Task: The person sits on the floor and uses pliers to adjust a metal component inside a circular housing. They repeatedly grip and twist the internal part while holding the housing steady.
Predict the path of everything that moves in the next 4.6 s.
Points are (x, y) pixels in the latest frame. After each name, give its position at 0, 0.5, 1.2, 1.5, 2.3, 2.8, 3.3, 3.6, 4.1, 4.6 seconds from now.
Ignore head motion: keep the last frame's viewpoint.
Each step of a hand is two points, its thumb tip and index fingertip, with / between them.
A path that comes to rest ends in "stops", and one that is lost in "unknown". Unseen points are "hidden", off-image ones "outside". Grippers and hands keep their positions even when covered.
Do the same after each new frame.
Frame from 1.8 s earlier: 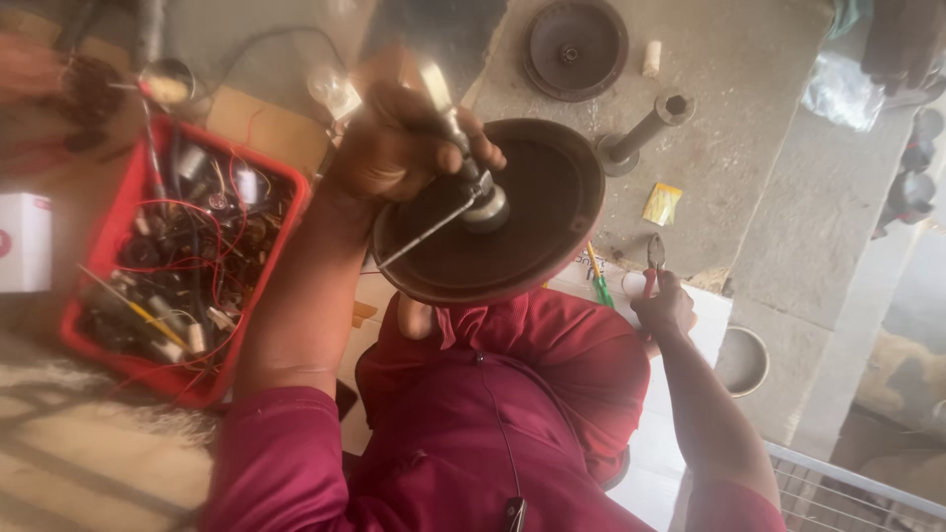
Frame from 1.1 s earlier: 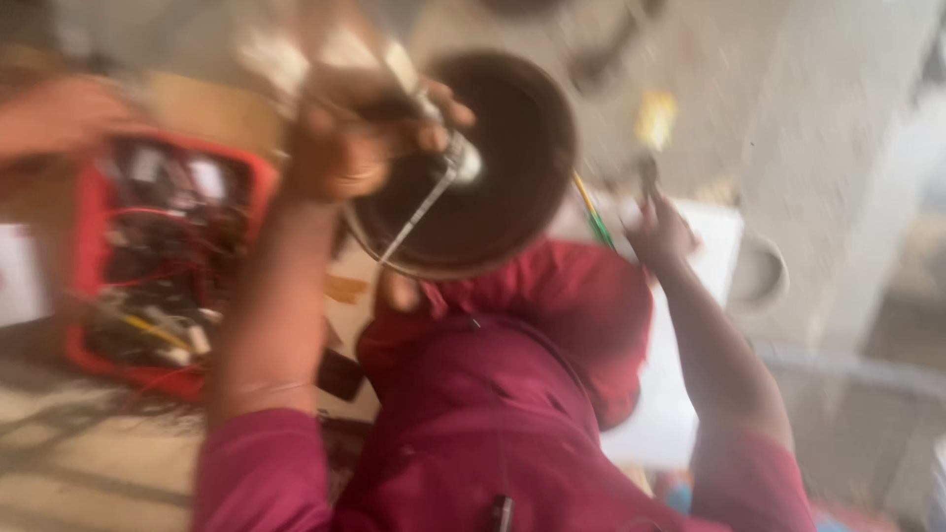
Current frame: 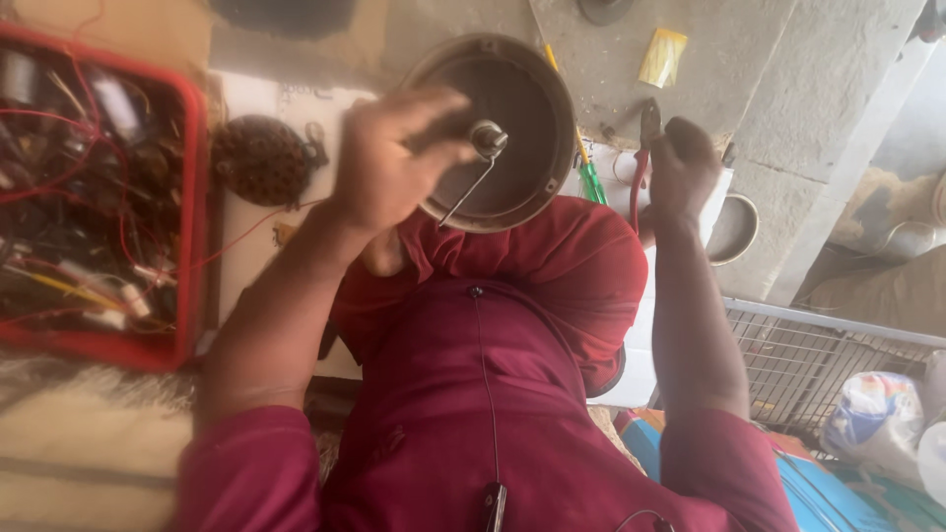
metal bearing puller with thin rod handle: (489, 140) (494, 123) (502, 141) (505, 130) (509, 134) (508, 129) (506, 138) (509, 131) stops
left hand: (472, 148)/(464, 108) (486, 204)/(475, 176) (416, 89)/(381, 46) (484, 110)/(485, 41) (526, 136)/(532, 105) (517, 139)/(538, 116) (513, 148)/(525, 127) (518, 145)/(527, 114) stops
right hand: (656, 145)/(665, 131) (516, 182)/(525, 127) (519, 137)/(516, 120) (517, 139)/(516, 112) (569, 240)/(547, 212) (532, 202)/(528, 184) (546, 146)/(544, 115) (517, 158)/(521, 88) (498, 152)/(517, 76) (518, 162)/(532, 114)

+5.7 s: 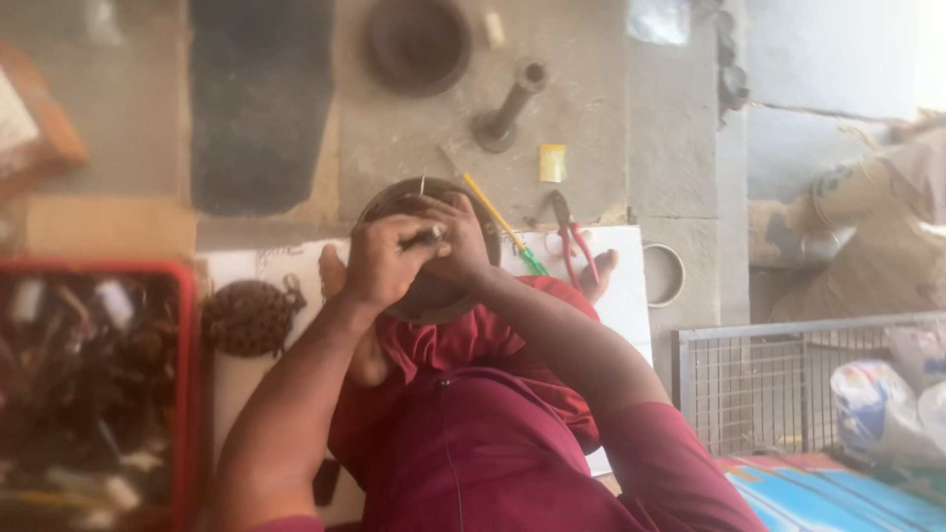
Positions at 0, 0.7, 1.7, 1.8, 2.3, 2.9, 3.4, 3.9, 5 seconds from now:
round dark metal fan housing: (429, 250) (421, 249) (420, 251) (419, 251) (423, 250) (410, 239) (420, 252) (422, 246) (427, 249)
metal bearing puller with thin rod handle: (432, 236) (427, 235) (425, 239) (425, 240) (423, 241) (412, 233) (407, 246) hidden (417, 244)
left hand: (444, 245)/(442, 227) (440, 244)/(437, 225) (437, 242)/(435, 225) (437, 243)/(434, 225) (436, 244)/(434, 226) (393, 233)/(383, 200) (417, 287)/(357, 249) (409, 266)/(356, 235) (434, 300)/(363, 239)
right hand: (410, 247)/(407, 216) (423, 267)/(433, 210) (455, 293)/(447, 278) (447, 298)/(441, 284) (415, 286)/(421, 215) (430, 254)/(427, 212) (378, 233)/(398, 218) (407, 203)/(390, 237) (395, 234)/(411, 227)

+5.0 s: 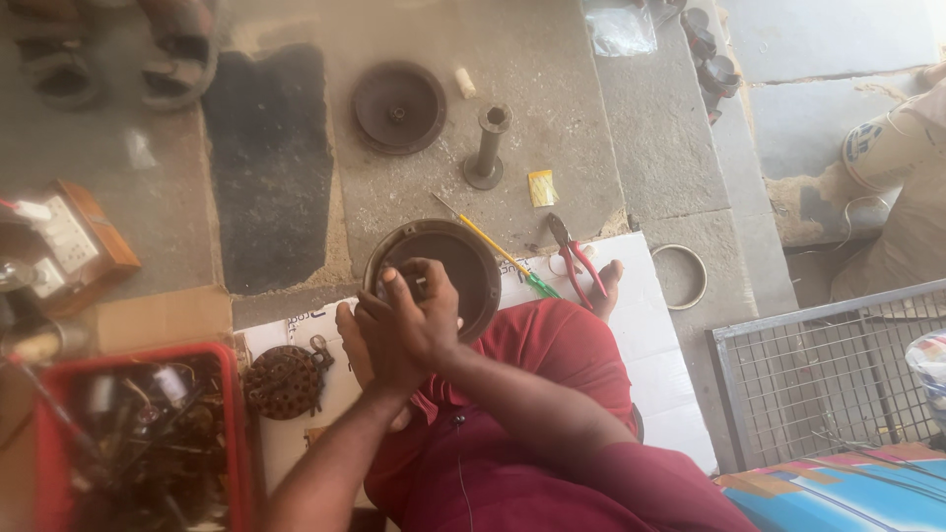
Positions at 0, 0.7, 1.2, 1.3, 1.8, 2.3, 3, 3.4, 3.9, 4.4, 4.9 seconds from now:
metal bearing puller with thin rod handle: (418, 284) (419, 280) (426, 281) (427, 281) (428, 282) (438, 275) (422, 272) stops
left hand: (446, 333)/(372, 287) (453, 319)/(382, 282) (447, 318)/(382, 292) (446, 317)/(379, 290) (447, 326)/(397, 294) (433, 323)/(404, 293) (25, 397)/(17, 401) outside outside outside outside
right hand: (389, 276)/(406, 268) (368, 287)/(385, 278) (402, 280)/(422, 289) (402, 281)/(424, 290) (403, 278)/(421, 285) (411, 276)/(422, 244) (516, 241)/(503, 230) (510, 295)/(505, 269) (493, 288)/(497, 256) (505, 303)/(504, 286) (503, 270)/(491, 267)

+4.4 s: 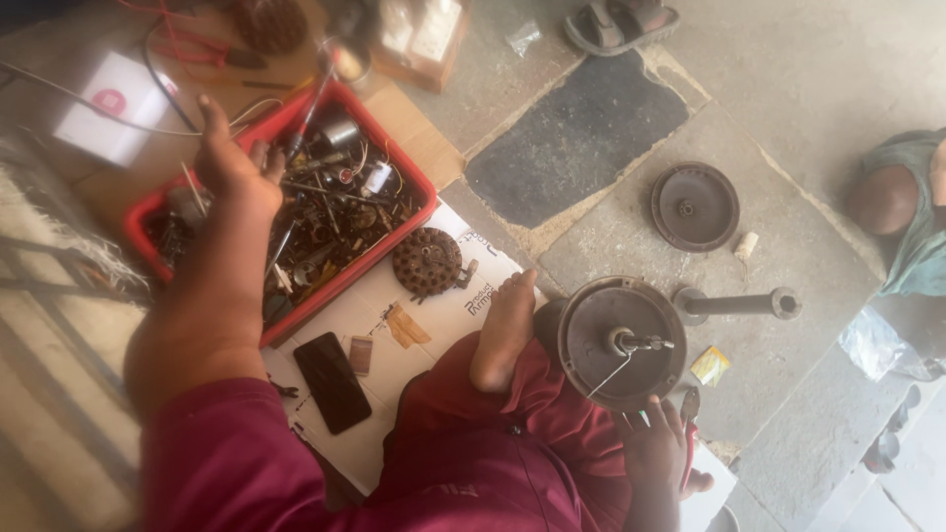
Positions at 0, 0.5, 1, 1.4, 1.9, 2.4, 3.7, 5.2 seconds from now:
round dark metal fan housing: (622, 343) (625, 342) (626, 337) (627, 337) (627, 338) (628, 338) (628, 336) (643, 326)
metal bearing puller with thin rod handle: (636, 343) (636, 343) (636, 343) (636, 343) (636, 343) (636, 343) (636, 343) (661, 326)
left hand: (202, 95)/(221, 125) (207, 103)/(227, 129) (215, 106)/(235, 124) (215, 111)/(236, 129) (226, 118)/(254, 141) (235, 123)/(255, 140) (243, 153)/(254, 161) (247, 303)/(234, 314)
right hand: (621, 415)/(633, 404) (661, 401)/(645, 384) (661, 398)/(643, 380) (661, 397)/(642, 379) (663, 397)/(643, 380) (662, 397)/(643, 380) (660, 396)/(644, 386) (633, 374)/(642, 359)

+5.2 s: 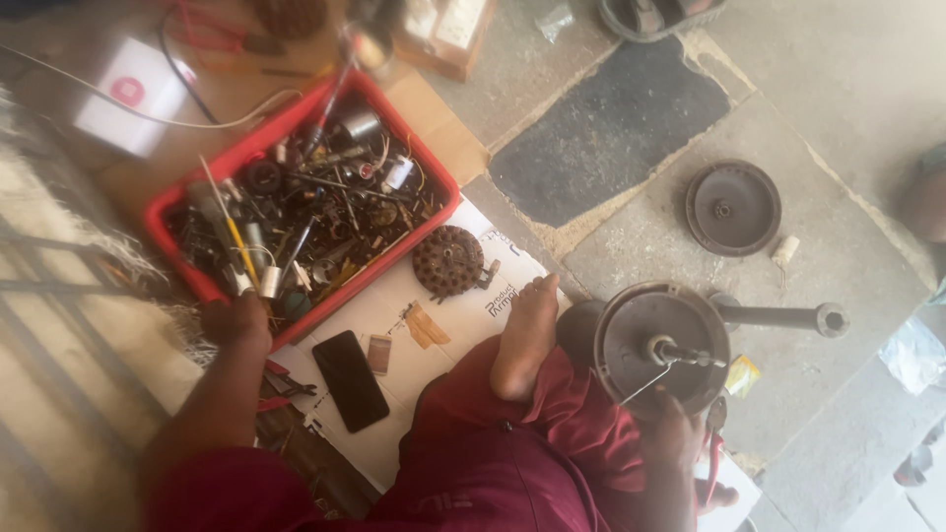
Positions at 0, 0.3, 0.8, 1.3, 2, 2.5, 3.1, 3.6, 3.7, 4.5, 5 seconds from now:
round dark metal fan housing: (661, 350) (677, 347) (661, 332) hidden hidden hidden (661, 335) (661, 335) (661, 335) (677, 316) (682, 331)
metal bearing puller with thin rod handle: (681, 355) (694, 350) (680, 337) hidden hidden hidden (680, 331) (680, 331) (680, 331) (680, 331) (698, 336)
large pliers with orange-red handles: (229, 38) (229, 38) (229, 38) (229, 38) (229, 38) outside (497, 209) (850, 516) outside outside (844, 475)
left hand: (249, 297)/(236, 307) (219, 309)/(198, 323) (227, 238)/(188, 256) (235, 227)/(206, 264) (231, 277)/(203, 294) (241, 272)/(205, 287) (288, 245)/(248, 238) (441, 283)/(426, 248) (446, 302)/(433, 267) (653, 372)/(652, 244) (671, 380)/(629, 276)
right hand: (646, 398)/(657, 384) (697, 400)/(708, 383) (681, 263)/(692, 248) (368, 86)/(373, 82) (314, 112)/(330, 79) (350, 110)/(363, 103) (673, 29)/(670, 27) (829, 503)/(818, 511) outside/(795, 517) outside (621, 512)/(647, 481)

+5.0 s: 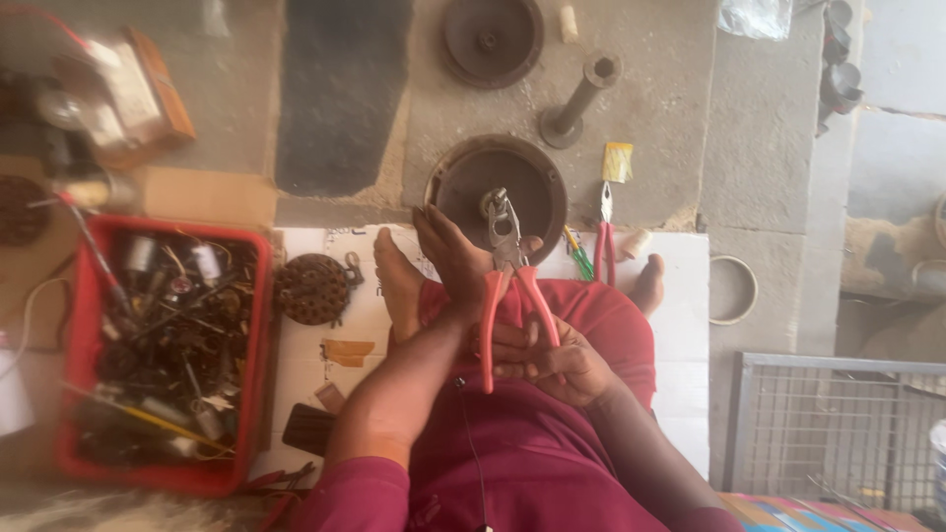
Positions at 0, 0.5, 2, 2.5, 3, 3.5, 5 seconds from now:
large pliers with orange-red handles: (511, 281) (516, 268) (484, 266) (490, 254) (482, 272) (488, 258) (493, 251)
left hand: (531, 237)/(428, 204) (538, 252)/(447, 198) (473, 253)/(412, 177) (482, 230)/(458, 224) (484, 186)/(491, 200) (488, 194)/(495, 205) (478, 214)/(464, 209)
right hand: (540, 371)/(534, 338) (534, 364)/(526, 323) (514, 341)/(475, 319) (512, 324)/(473, 298) (502, 338)/(462, 310) (508, 331)/(468, 304) (510, 332)/(466, 304)

